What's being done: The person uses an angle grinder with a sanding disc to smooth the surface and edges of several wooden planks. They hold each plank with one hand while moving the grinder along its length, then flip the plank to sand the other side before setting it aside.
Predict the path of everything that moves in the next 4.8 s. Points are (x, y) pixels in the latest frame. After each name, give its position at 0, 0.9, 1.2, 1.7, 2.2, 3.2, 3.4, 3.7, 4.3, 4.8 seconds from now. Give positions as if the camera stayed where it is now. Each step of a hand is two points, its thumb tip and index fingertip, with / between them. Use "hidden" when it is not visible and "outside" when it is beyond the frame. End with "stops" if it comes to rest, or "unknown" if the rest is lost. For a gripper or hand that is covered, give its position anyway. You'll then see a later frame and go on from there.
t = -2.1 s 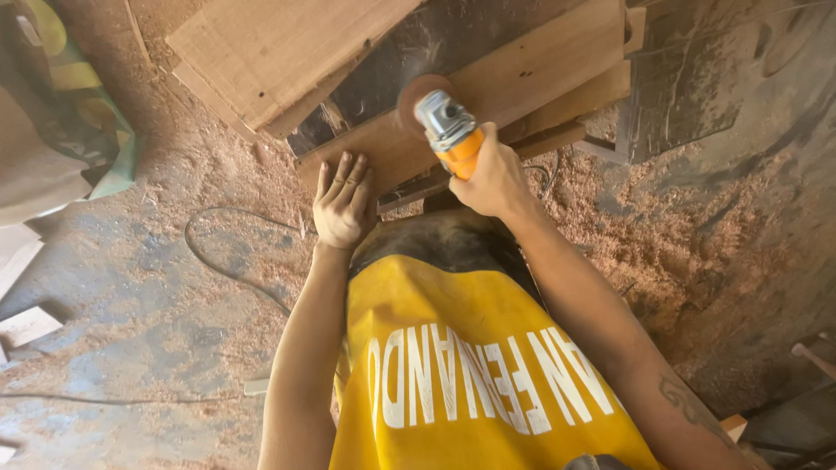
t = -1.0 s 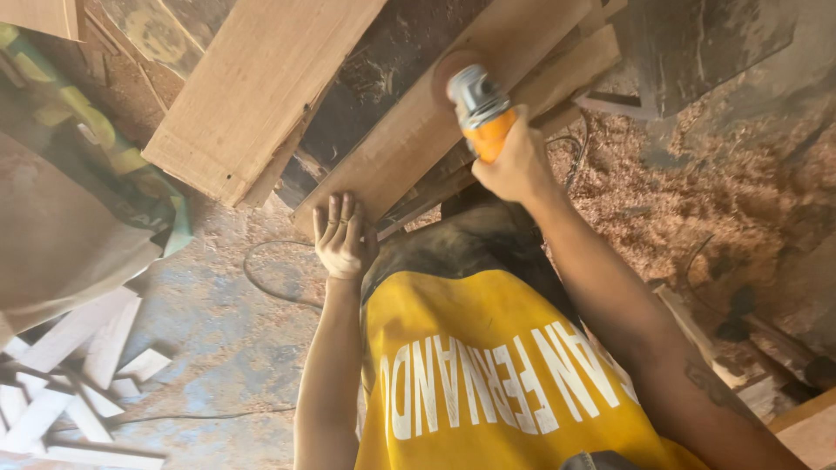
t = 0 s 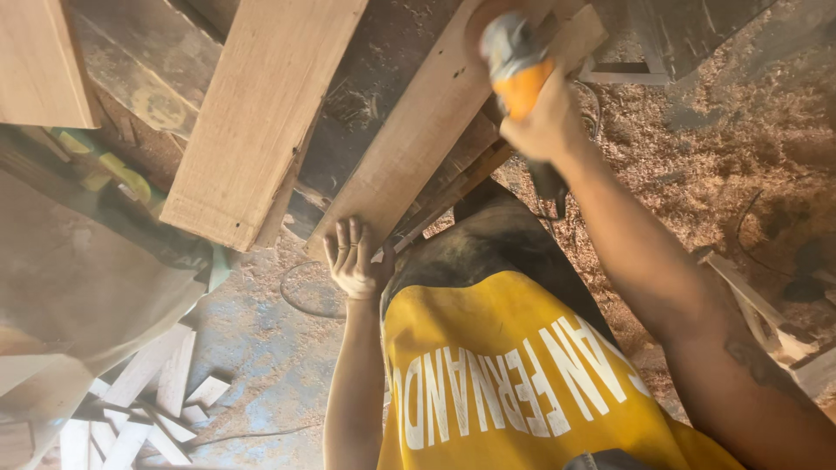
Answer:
orange angle grinder with sanding disc: (522, 87) (533, 35) (555, 23) (503, 125) (555, 79) (496, 102) (467, 162) (529, 104) (475, 159) (528, 89)
narrow wooden plank: (425, 120) (422, 118) (430, 116) (436, 113) (427, 119) (416, 127) (413, 129) (414, 130) (404, 120) (399, 115)
left hand: (383, 237)/(365, 220) (382, 236)/(366, 224) (383, 237)/(366, 225) (374, 227)/(365, 217) (373, 217)/(360, 195) (370, 217)/(358, 194) (368, 218)/(358, 195) (368, 220)/(358, 197) (360, 220)/(353, 196) (359, 221)/(350, 200)
right hand: (515, 118)/(544, 63) (514, 76)/(553, 11) (541, 57)/outside (504, 148)/(529, 96) (541, 107)/(577, 57) (491, 131)/(526, 73) (474, 189)/(488, 144) (524, 134)/(554, 85) (475, 185)/(496, 137) (519, 118)/(560, 64)

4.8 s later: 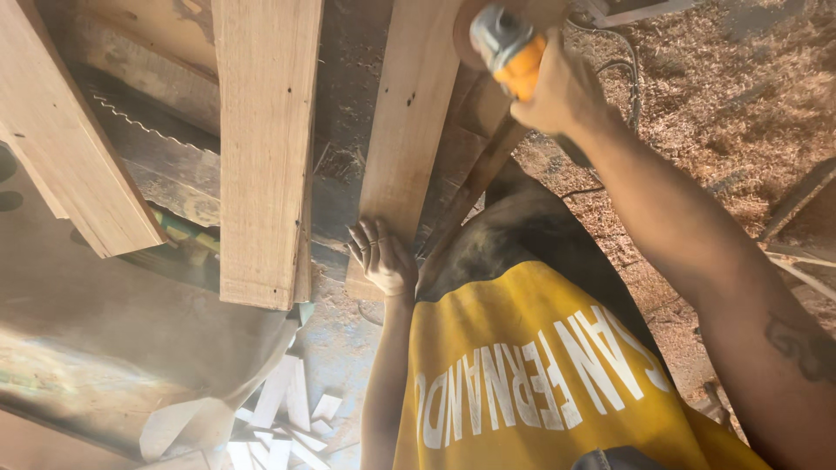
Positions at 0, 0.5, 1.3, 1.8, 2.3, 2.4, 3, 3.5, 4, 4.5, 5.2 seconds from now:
orange angle grinder with sanding disc: (522, 69) (469, 152) (458, 132) (479, 50) (518, 18) (517, 13) (530, 41) (614, 62) (616, 12) (578, 16) (546, 24)
narrow wooden plank: (406, 131) (411, 130) (410, 131) (413, 131) (409, 133) (409, 132) (409, 132) (387, 149) (319, 170) (387, 195) (416, 108)
left hand: (390, 237)/(379, 219) (391, 235)/(380, 215) (391, 234)/(380, 215) (390, 235)/(381, 215) (389, 234)/(378, 214) (389, 233)/(377, 215) (389, 234)/(375, 215) (432, 151)/(356, 118) (363, 133)/(232, 180) (357, 267)/(377, 239) (382, 189)/(349, 202)
right hand: (520, 101)/(550, 33) (485, 181)/(486, 130) (477, 159)/(477, 100) (479, 84)/(501, 5) (514, 59)/outside (513, 56)/outside (528, 79)/(554, 1) (588, 91)/(597, 50) (596, 44)/(592, 2) (564, 55)/(548, 2) (529, 70)/(515, 26)

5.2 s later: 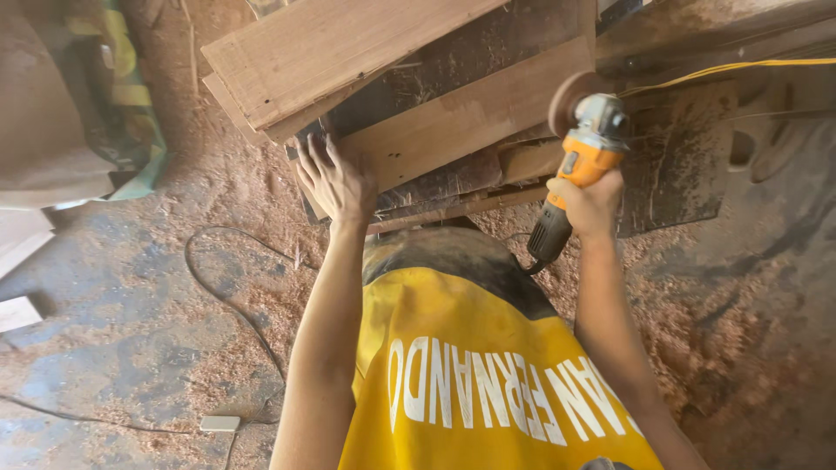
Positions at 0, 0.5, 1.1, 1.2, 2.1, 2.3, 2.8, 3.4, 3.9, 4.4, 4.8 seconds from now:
orange angle grinder with sanding disc: (587, 162) (536, 146) (589, 121) (546, 131) (514, 139) (574, 123) (585, 123) (518, 155) (597, 133) (490, 171) (574, 147)
narrow wooden plank: (451, 128) (445, 132) (454, 137) (449, 135) (447, 128) (451, 131) (462, 129) (460, 119) (463, 114) (445, 118) (444, 113)
left hand: (363, 152)/(323, 132) (365, 157)/(340, 130) (368, 161)/(352, 140) (368, 161)/(351, 140) (346, 165)/(345, 143) (350, 160)/(349, 143) (360, 160)/(356, 140) (344, 150)/(342, 133) (343, 144)/(346, 131) (337, 146)/(334, 130) (336, 145)/(334, 133)
right hand: (554, 177)/(569, 147) (522, 164)/(548, 133) (566, 136)/(601, 113) (528, 147)/(560, 118) (500, 156)/(528, 121) (550, 138)/(582, 112) (554, 140)/(595, 109) (508, 173)/(535, 146) (575, 147)/(615, 130) (483, 190)/(511, 162) (553, 158)/(599, 143)

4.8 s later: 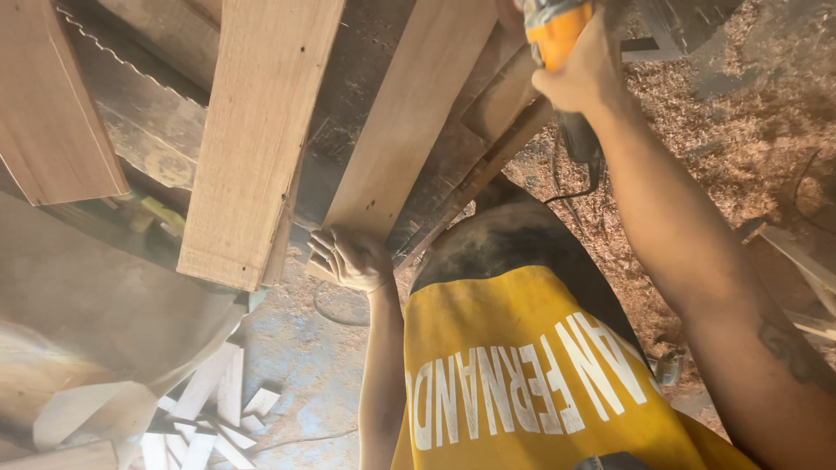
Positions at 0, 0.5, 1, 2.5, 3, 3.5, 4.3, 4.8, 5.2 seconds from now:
orange angle grinder with sanding disc: (560, 38) (475, 152) (534, 14) (533, 12) (458, 79) (477, 22) outside (452, 125) (422, 223)
narrow wooden plank: (402, 123) (401, 124) (397, 125) (391, 115) (382, 116) (382, 128) (379, 133) (368, 136) (365, 137)
left hand: (342, 234)/(334, 227) (340, 237)/(334, 229) (340, 239)/(334, 232) (343, 240)/(334, 231) (344, 244)/(336, 235) (346, 244)/(333, 233) (348, 242)/(334, 230) (346, 245)/(331, 232) (321, 291)/(308, 286)
right hand: (542, 72)/(591, 3) (486, 174)/(494, 122) (528, 43)/outside (522, 50)/outside (475, 116)/(475, 44) (484, 63)/outside outside (457, 152)/(460, 99) (438, 239)/(424, 201)

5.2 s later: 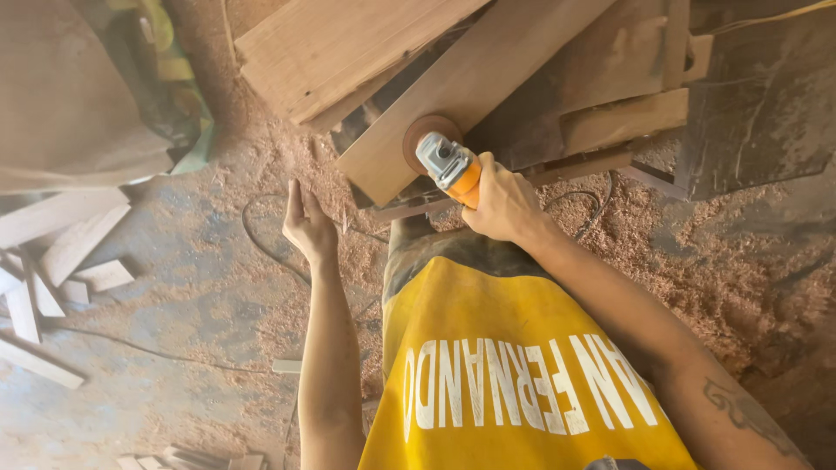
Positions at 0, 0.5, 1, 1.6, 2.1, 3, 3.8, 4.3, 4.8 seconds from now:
orange angle grinder with sanding disc: (465, 183) (534, 147) (728, 47) (684, 175) (674, 210) (622, 187) (434, 192) (550, 163) (732, 111)
narrow wooden plank: (477, 76) (477, 85) (486, 82) (501, 46) (460, 97) (540, 60) (540, 52) (543, 68) (547, 84)
left hand: (306, 191)/(291, 179) (369, 198)/(309, 158) (361, 205)/(327, 181) (388, 185)/(347, 174) (355, 228)/(345, 208) (370, 138)/(371, 128) (386, 131)/(378, 120) (375, 140)/(379, 121) (380, 147)/(393, 131)
right hand: (468, 205)/(480, 165) (527, 173)/(553, 130) (684, 68)/(743, 38) (648, 179)/(684, 157) (641, 213)/(657, 201) (581, 199)/(603, 159) (429, 219)/(443, 171) (526, 193)/(568, 143) (686, 138)/(717, 110)

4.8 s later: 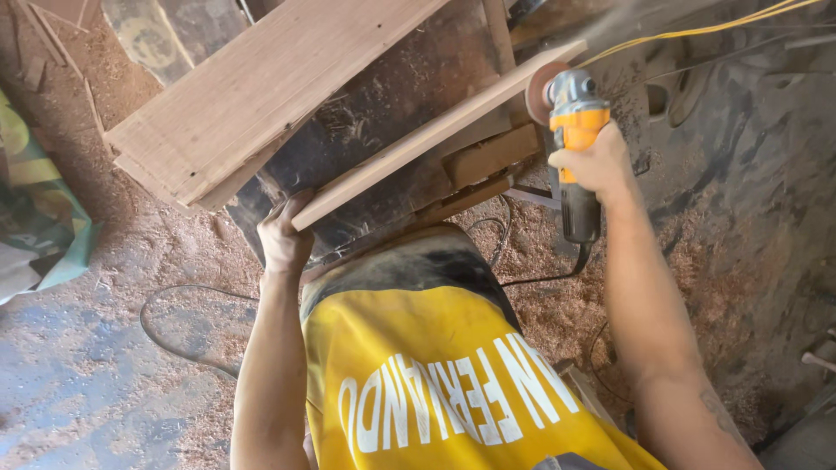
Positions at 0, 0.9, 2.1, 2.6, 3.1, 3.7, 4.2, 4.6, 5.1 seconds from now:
orange angle grinder with sanding disc: (580, 132) (504, 150) (401, 233) (587, 128) (622, 105) (401, 218) (412, 236) (551, 153) (624, 89)
narrow wooden plank: (440, 131) (448, 122) (429, 122) (442, 136) (442, 121) (447, 108) (437, 115) (435, 134) (432, 137)
right hand: (556, 157)/(570, 133) (487, 179)/(513, 134) (393, 259)/(410, 210) (560, 151)/(574, 122) (586, 119)/(604, 110) (400, 245)/(409, 195) (405, 259)/(417, 213) (531, 179)/(560, 136) (592, 102)/(609, 87)

